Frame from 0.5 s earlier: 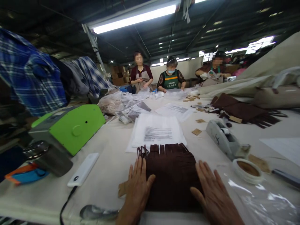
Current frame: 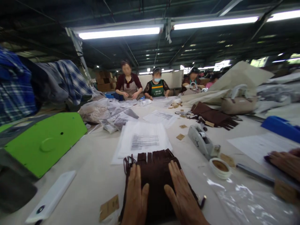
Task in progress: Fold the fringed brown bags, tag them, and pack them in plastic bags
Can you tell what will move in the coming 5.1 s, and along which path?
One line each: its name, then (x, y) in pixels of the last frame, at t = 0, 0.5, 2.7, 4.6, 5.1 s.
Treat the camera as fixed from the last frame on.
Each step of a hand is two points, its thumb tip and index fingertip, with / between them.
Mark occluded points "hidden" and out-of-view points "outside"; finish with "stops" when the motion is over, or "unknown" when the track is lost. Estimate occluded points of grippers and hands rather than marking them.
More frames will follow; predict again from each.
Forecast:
brown fringed bag: (156, 191) (156, 191) (153, 158) (160, 185) (160, 197)
left hand: (140, 183)/(136, 168) (153, 185)/(143, 170) (141, 155)/(146, 160) unknown
right hand: (167, 183)/(172, 163) (160, 174)/(164, 161) unknown

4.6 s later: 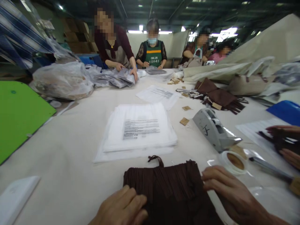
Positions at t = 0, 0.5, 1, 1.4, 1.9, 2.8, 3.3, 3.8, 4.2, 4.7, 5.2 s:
brown fringed bag: (169, 200) (169, 209) (177, 215) (174, 211) (174, 224) outside (166, 207) (167, 214) (177, 223) (168, 211) (172, 211)
right hand: (209, 184)/(200, 186) (200, 170)/(191, 171) (218, 186)/(207, 183) (193, 169)/(186, 168) (209, 170)/(197, 166) (186, 193)/(176, 185) (166, 194)/(163, 203) (158, 221)/(150, 195) (205, 204)/(195, 197) (219, 193)/(211, 189) (204, 174)/(197, 172)

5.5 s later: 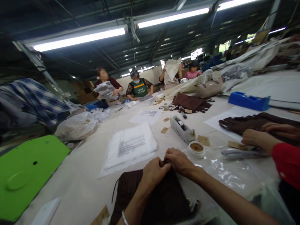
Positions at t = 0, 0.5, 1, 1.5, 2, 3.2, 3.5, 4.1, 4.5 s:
brown fringed bag: (152, 197) (149, 198) (149, 199) (148, 198) (151, 198) (148, 199) (147, 198) (144, 201) (145, 201)
left hand: (166, 165)/(163, 168) (163, 162)/(163, 171) (156, 154)/(162, 171) (169, 167)/(164, 164) (159, 161)/(160, 165) (157, 169)/(161, 168) (158, 173)/(163, 172) (114, 192)/(117, 189) (115, 188)/(116, 188)
right hand: (168, 160)/(165, 162) (168, 163)/(162, 160) (168, 166)/(163, 166) (176, 167)/(173, 165) (168, 164)/(165, 165) (172, 168)/(165, 168) (171, 173)/(165, 175) (163, 215)/(154, 186) (162, 218)/(151, 196)

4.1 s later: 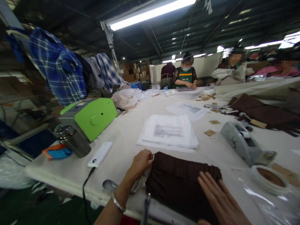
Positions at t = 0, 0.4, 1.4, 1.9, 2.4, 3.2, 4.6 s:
brown fringed bag: (184, 186) (184, 186) (185, 178) (185, 178) (186, 181) (188, 172) (188, 172)
brown cardboard hang tag: (136, 174) (136, 174) (136, 174) (136, 174) (136, 174) (136, 174) (142, 172)
left hand: (149, 160)/(151, 159) (150, 158)/(150, 158) (156, 169)/(158, 166) (161, 177)/(164, 175) (154, 181)/(155, 182) (122, 180)/(129, 173) (139, 176)/(138, 171)
right hand: (200, 211)/(199, 181) (195, 212)/(192, 187) (192, 199)/(189, 177) (192, 198)/(189, 176) (165, 190)/(163, 185) (163, 188)/(159, 179) (170, 192)/(167, 198)

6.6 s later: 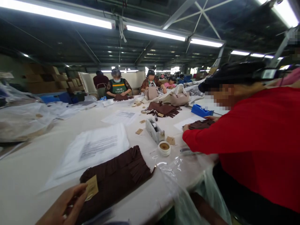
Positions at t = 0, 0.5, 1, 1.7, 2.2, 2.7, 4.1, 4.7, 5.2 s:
brown cardboard hang tag: hidden (91, 182) (84, 193) hidden hidden hidden hidden hidden hidden
small clear plastic pouch: hidden (194, 192) (171, 194) (113, 172) (119, 167) (108, 178) (93, 182) hidden hidden

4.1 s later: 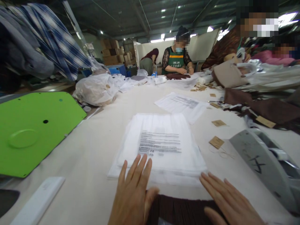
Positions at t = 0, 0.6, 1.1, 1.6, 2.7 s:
translucent plastic bag with printed text: (160, 142) (158, 142) (159, 143) (156, 148) (159, 150)
left hand: (151, 183)/(152, 165) (160, 162)/(160, 154) (169, 155)/(166, 151) (169, 154)/(170, 156) (130, 144)/(130, 151)
right hand: (204, 199)/(196, 178) (183, 161)/(182, 165) (184, 152)/(185, 156) (181, 156)/(181, 160) (184, 133)/(176, 134)

